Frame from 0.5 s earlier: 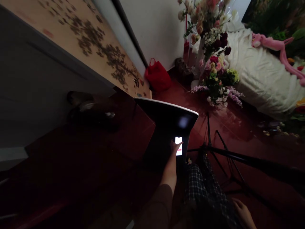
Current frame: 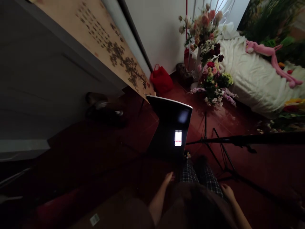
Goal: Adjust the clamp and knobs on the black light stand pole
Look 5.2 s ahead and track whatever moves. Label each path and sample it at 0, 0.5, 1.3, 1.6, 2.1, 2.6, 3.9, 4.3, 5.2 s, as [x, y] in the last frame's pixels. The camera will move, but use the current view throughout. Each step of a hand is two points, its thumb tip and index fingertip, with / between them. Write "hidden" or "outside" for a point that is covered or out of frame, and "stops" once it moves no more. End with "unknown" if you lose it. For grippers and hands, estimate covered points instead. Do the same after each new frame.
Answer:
black light stand pole: [253, 139] [253, 139] [256, 89] [257, 91] [277, 95] [262, 109] [268, 114] [269, 118] [273, 124]
right hand: [221, 185]/[219, 187] [224, 181]/[222, 184] [259, 150]/[261, 161] [255, 154]/[260, 157] outside [272, 131]/[287, 116] [254, 150]/[257, 157] [256, 158]/[262, 162] outside

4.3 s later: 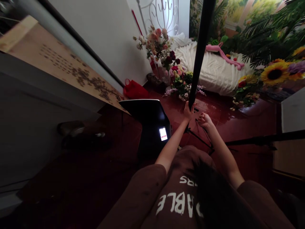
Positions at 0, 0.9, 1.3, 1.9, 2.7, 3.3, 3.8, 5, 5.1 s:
black light stand pole: [269, 139] [269, 139] outside outside outside outside outside outside outside
left hand: [195, 104]/[192, 103] [223, 130]/[221, 128] [271, 143]/[270, 135] [270, 141]/[268, 137] [272, 142]/[268, 137] [267, 140]/[268, 133] [268, 141]/[267, 137] stops
right hand: [200, 114]/[203, 115] [255, 159]/[253, 157] [279, 152]/[266, 151] [275, 147]/[269, 149] outside [287, 130]/[294, 129] [273, 151]/[274, 146] [272, 146]/[271, 144] [270, 147]/[272, 146]

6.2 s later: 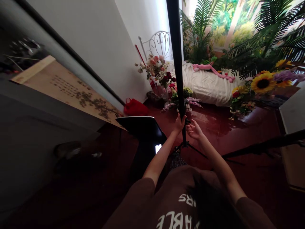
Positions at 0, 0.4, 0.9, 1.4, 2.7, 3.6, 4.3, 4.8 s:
black light stand pole: [181, 95] [181, 95] [181, 94] [182, 91] [182, 93] [182, 92] [180, 102] [180, 102]
black light stand pole: [267, 146] [267, 146] [267, 146] [267, 146] [267, 146] [267, 146] [267, 146] outside
right hand: [190, 120]/[190, 124] [188, 119]/[189, 123] [182, 116]/[185, 109] [176, 106]/[181, 98] [189, 119]/[190, 127] [188, 122]/[189, 118] [245, 168]/[243, 165] [275, 154]/[266, 155]

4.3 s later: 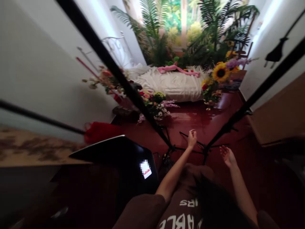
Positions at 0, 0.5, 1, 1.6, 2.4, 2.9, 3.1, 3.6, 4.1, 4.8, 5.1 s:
black light stand pole: [245, 108] [243, 101] [245, 101] [248, 98] [247, 100] [246, 101] [246, 101] [247, 100] [247, 101] [249, 104] [249, 104]
left hand: [194, 132]/[194, 130] [235, 125]/[233, 122] [234, 125]/[232, 121] [233, 126]/[232, 121] [233, 125]/[231, 122] [234, 125]/[231, 122] [234, 125]/[232, 122] [234, 125]/[231, 122] [234, 125]/[232, 122] [182, 140]/[183, 138] [154, 132]/[153, 131]
right hand: [225, 148]/[223, 146] [240, 128]/[235, 131] [236, 134]/[238, 127] [237, 109]/[236, 111] [243, 132]/[242, 126] [240, 133]/[239, 129] [241, 130]/[238, 131] [240, 126]/[238, 133] [238, 128]/[239, 131] [211, 151]/[210, 150] [204, 148]/[203, 147]

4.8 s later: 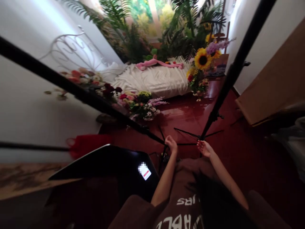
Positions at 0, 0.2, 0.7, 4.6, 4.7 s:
black light stand pole: [105, 108] [105, 108] [110, 105] [115, 107] [119, 103]
left hand: [169, 137]/[172, 135] [136, 136]/[136, 135] [132, 125]/[138, 123] unknown
right hand: [201, 142]/[199, 141] [194, 141]/[192, 140] [157, 132]/[154, 136] [145, 135]/[148, 130] [155, 139]/[156, 136]

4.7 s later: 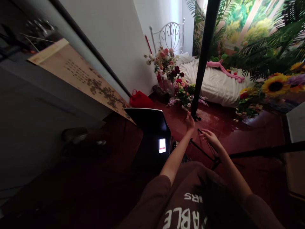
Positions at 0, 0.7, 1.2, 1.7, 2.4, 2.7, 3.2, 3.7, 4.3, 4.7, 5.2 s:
black light stand pole: [198, 90] [194, 100] stops
black light stand pole: [272, 150] [272, 150] outside outside outside outside [301, 130] [302, 132] [302, 133] [301, 135] [301, 143]
left hand: [188, 113]/[193, 112] [263, 150]/[261, 142] [282, 151]/[279, 148] [281, 151]/[278, 149] [284, 153]/[279, 149] [283, 153]/[279, 147] [274, 151]/[277, 146] [282, 153]/[279, 148] [284, 154]/[279, 149] [273, 154]/[270, 149] [185, 119]/[183, 119]
right hand: [202, 132]/[201, 130] [268, 169]/[262, 166] [285, 158]/[280, 159] [285, 160]/[282, 160] outside outside [297, 135]/[301, 133] [284, 164]/[293, 158] [290, 157]/[280, 166] [277, 158]/[278, 163] [241, 146]/[242, 144]

